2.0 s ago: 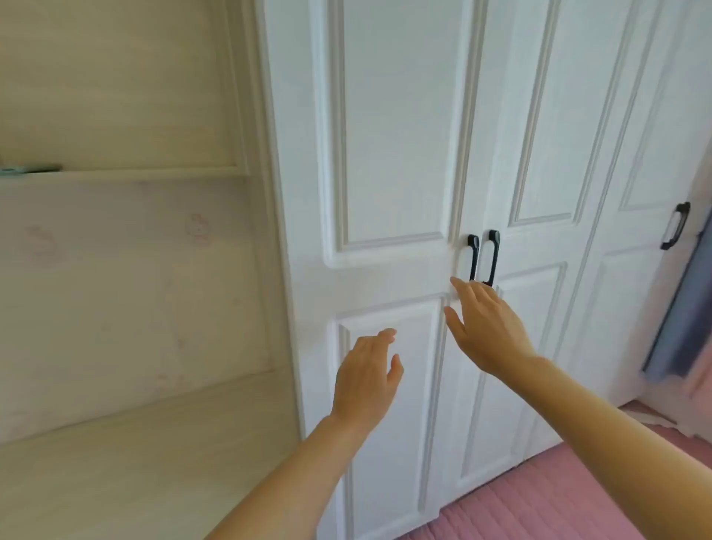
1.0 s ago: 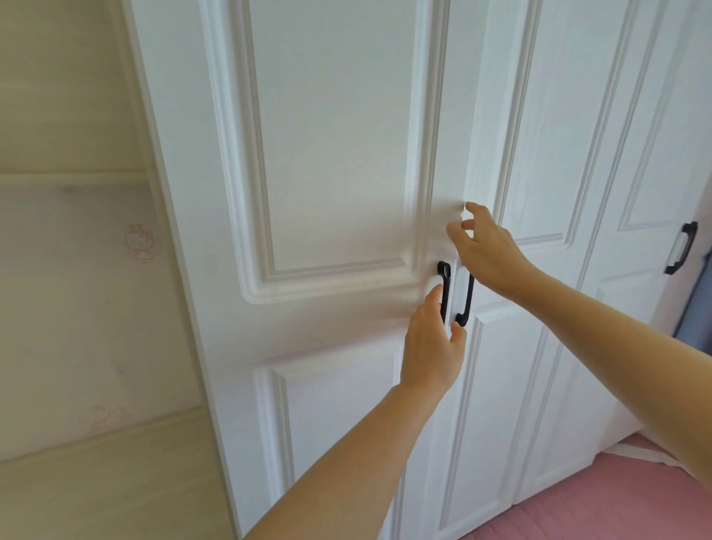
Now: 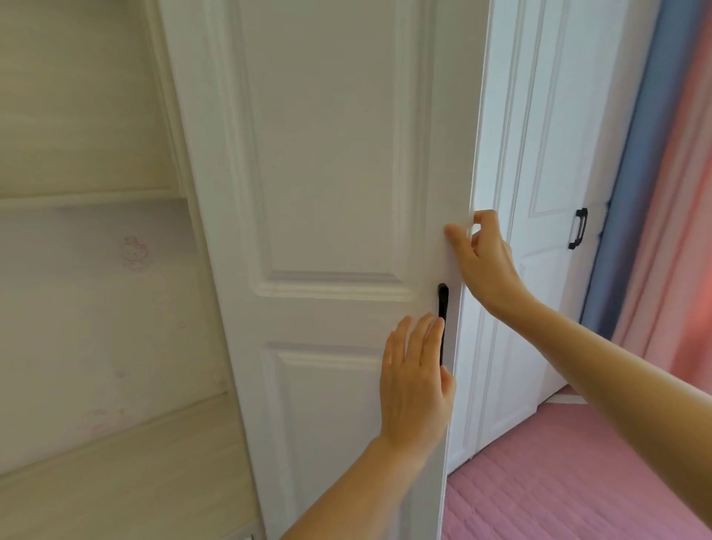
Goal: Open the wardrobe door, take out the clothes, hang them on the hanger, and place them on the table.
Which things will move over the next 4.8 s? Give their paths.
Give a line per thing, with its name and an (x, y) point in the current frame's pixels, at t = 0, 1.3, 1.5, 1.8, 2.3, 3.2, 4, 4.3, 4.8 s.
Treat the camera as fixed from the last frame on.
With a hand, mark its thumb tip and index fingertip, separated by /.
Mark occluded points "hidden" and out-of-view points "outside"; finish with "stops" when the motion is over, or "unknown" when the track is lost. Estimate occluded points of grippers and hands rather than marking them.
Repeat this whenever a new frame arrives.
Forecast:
white wardrobe door with black handle: (339, 306) (219, 396) (207, 393) (214, 387) (204, 400) (100, 288) stops
camouflage jacket and white shirt on hangers: hidden (323, 417) (323, 417) (323, 417) (323, 417) (323, 417) (310, 367) (313, 361) (322, 344)
left hand: (438, 366)/(438, 321) outside/(167, 479) outside/(135, 496) outside/(144, 522) outside (305, 318)/(302, 314) (283, 261)/(272, 264) (286, 261)/(285, 258) (285, 231)/(291, 229)
right hand: (454, 222)/(462, 223) (159, 406)/(171, 267) (116, 411)/(145, 263) (142, 425)/(169, 312) (375, 456)/(357, 383) (340, 313)/(337, 297) (297, 269)/(303, 266) (305, 269)/(301, 262) (306, 247)/(302, 245)

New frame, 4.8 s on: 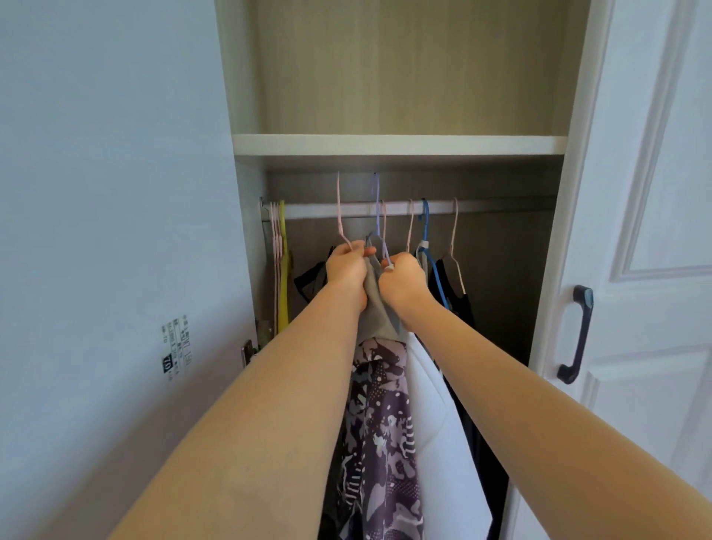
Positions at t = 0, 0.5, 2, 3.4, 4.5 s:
camouflage jacket and white shirt on hangers: (395, 412) (413, 472) hidden hidden hidden
left hand: (361, 248)/(369, 246) (393, 307)/(401, 300) unknown
right hand: (386, 274)/(382, 269) (421, 319)/(409, 310) unknown

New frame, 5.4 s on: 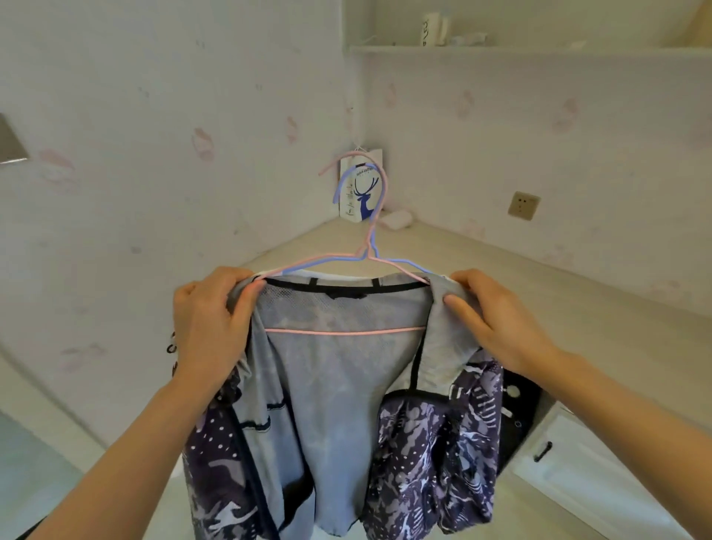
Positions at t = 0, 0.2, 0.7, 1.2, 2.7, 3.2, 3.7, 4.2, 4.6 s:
camouflage jacket and white shirt on hangers: (345, 406) (335, 358) (329, 282) (325, 249) (341, 292) (338, 291) (340, 284) (344, 293) (340, 297)
left hand: (258, 278)/(259, 281) (272, 243)/(269, 245) (273, 201)/(275, 197) (285, 174)/(287, 172) (312, 227)/(312, 225) (315, 235)/(312, 235) (330, 225)/(329, 226) (340, 240)/(333, 237) (337, 246)/(331, 238)
right hand: (448, 295)/(447, 284) (424, 261)/(423, 250) (388, 211)/(388, 204) (374, 181)/(375, 179) (371, 225)/(372, 228) (370, 228)/(372, 230) (368, 220)/(371, 223) (372, 232)/(372, 230) (367, 240)/(369, 234)

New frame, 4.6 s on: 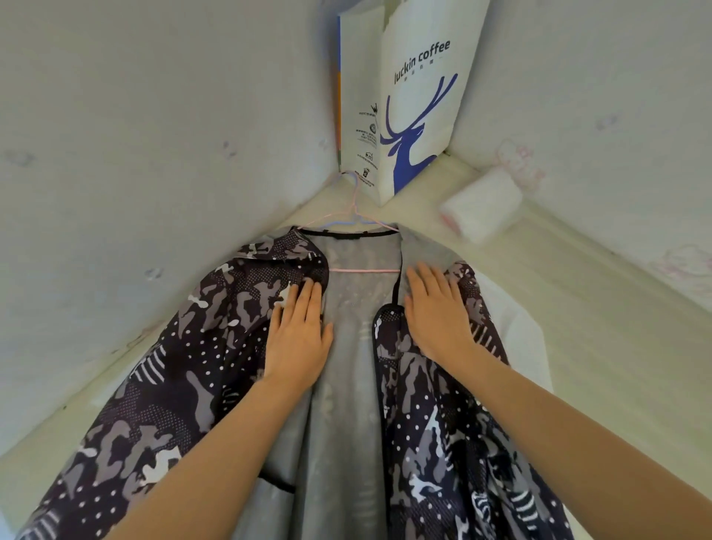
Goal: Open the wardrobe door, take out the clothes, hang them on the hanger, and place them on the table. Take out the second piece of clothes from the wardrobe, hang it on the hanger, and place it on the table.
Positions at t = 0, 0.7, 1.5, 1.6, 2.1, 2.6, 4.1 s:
left hand: (328, 320)/(313, 285) (289, 519)/(291, 464) outside outside unknown
right hand: (409, 295)/(414, 267) outside/(433, 506) unknown

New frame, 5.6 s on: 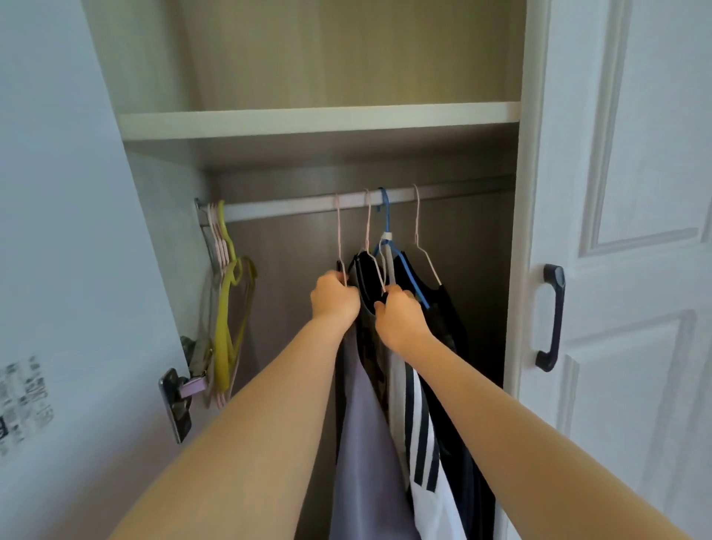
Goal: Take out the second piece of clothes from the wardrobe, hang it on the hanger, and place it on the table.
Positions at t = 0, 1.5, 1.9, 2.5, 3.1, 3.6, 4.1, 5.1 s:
gray printed T-shirt and striped shirt on hangers: (389, 429) outside hidden hidden hidden hidden hidden hidden
left hand: (349, 290)/(349, 279) (416, 412)/(419, 389) outside unknown
right hand: (380, 302)/(383, 295) (490, 496)/(461, 490) unknown

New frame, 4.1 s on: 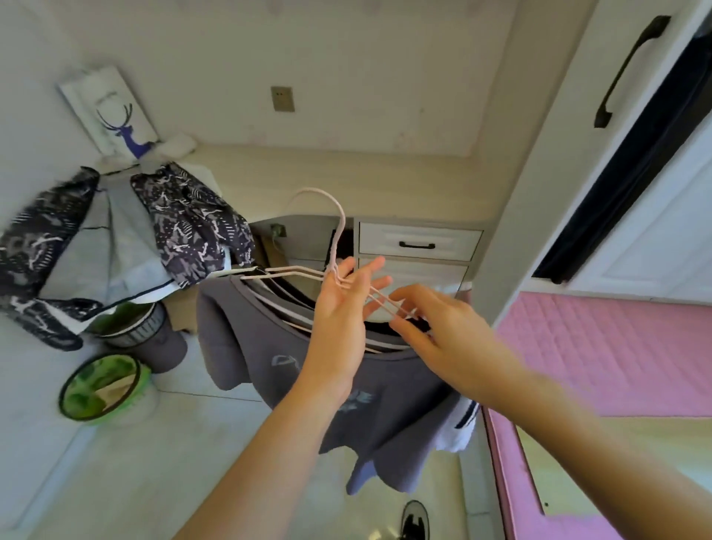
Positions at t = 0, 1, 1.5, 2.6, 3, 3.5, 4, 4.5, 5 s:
gray printed T-shirt and striped shirt on hangers: (350, 384) (227, 262) (186, 221) (77, 154) (100, 146) (124, 185) (126, 200) (126, 201) (133, 209)
left hand: (364, 269)/(372, 250) (194, 182)/(200, 175) (103, 202)/(87, 188) outside (10, 93)/(17, 99) (43, 160)/(45, 173) (50, 191)/(50, 198) (50, 180)/(44, 186) (59, 193)/(53, 197)
right hand: (390, 317)/(389, 297) (237, 182)/(240, 189) (198, 154)/(204, 164) (91, 76)/(92, 82) (106, 78)/(108, 85) (132, 137)/(136, 144) (137, 155)/(144, 161) (138, 153)/(145, 158) (152, 168)/(150, 165)

